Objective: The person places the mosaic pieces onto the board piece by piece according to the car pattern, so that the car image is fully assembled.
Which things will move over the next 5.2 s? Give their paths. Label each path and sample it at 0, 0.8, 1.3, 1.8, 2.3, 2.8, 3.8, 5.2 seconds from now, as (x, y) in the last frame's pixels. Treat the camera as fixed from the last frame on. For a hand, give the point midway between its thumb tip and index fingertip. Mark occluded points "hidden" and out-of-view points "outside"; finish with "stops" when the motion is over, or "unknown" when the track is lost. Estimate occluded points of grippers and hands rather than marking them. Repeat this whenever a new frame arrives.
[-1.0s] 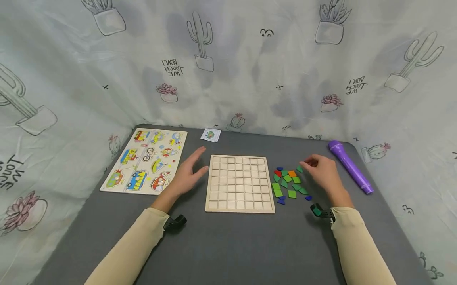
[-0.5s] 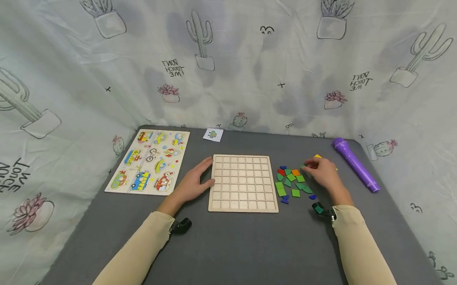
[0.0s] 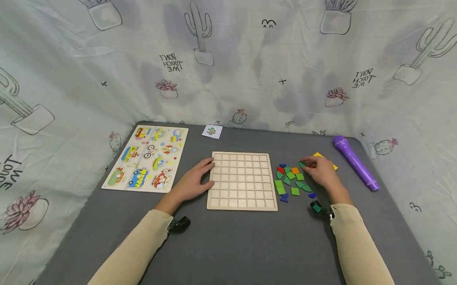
dark green quarter-circle tile: (302, 165) (302, 165) (301, 164) (296, 156) (280, 149) (260, 154) (234, 163) (233, 170)
right hand: (300, 165) (302, 166) (301, 165) (297, 157) (280, 152) (259, 156) (233, 164) (231, 171)

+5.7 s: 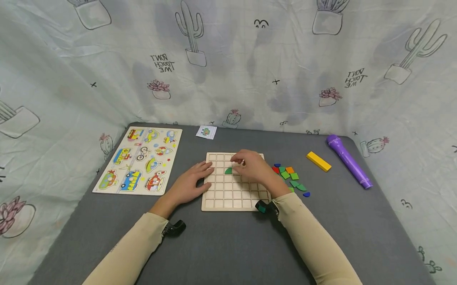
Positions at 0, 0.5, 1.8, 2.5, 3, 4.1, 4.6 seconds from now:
light green square tile: (294, 176) (294, 176) (294, 176) (296, 176) (289, 166) (239, 164) (235, 170)
right hand: (230, 166) (252, 159) (294, 177) (296, 178) (290, 168) (237, 165) (234, 172)

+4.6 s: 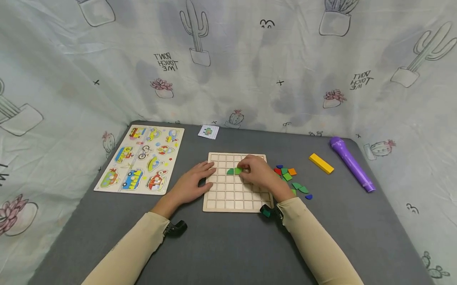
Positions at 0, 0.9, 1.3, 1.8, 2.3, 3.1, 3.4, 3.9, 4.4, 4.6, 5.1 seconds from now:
dark green quarter-circle tile: (284, 171) (284, 171) (284, 171) (284, 171) (284, 171) (284, 168) (284, 168) (285, 166) (279, 160) (275, 157) (263, 158)
right hand: (236, 173) (245, 166) (266, 159) (284, 164) (285, 169) (283, 167) (283, 168) (284, 166) (277, 162) (272, 160) (261, 160)

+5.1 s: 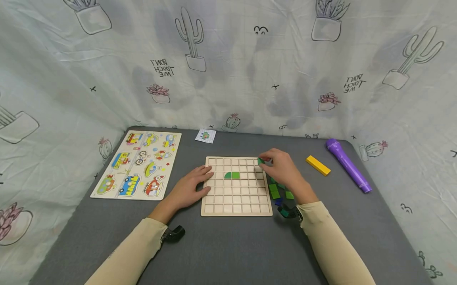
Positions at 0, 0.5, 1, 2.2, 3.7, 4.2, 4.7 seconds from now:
dark green quarter-circle tile: (260, 162) (252, 165) (245, 172) (243, 175) stops
right hand: (258, 164) (249, 167) (241, 174) (240, 176) (272, 180) stops

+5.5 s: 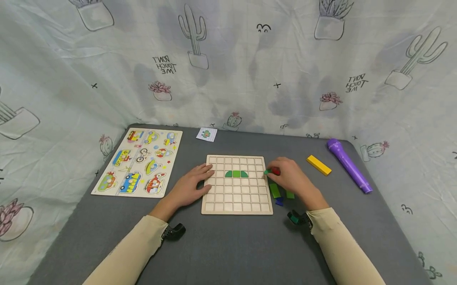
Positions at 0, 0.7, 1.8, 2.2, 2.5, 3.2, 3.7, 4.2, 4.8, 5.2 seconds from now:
dark green quarter-circle tile: (268, 172) (255, 167) (226, 175) (221, 180) stops
right hand: (266, 174) (253, 170) (224, 178) (218, 182) (217, 183) (216, 184) (224, 180) (249, 172) (276, 171) (286, 177)

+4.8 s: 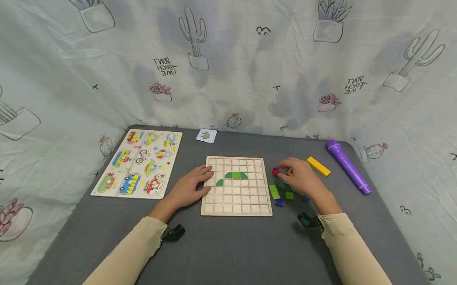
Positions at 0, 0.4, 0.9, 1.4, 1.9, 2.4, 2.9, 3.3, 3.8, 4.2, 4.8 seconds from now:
light green square tile: (287, 181) (287, 181) (287, 181) (286, 180) (285, 174) (274, 170) (260, 168) (245, 169) (233, 174) (229, 180) (228, 182)
right hand: (276, 172) (286, 178) (287, 182) (285, 182) (284, 178) (272, 173) (258, 170) (243, 173) (229, 178) (226, 182) (224, 185)

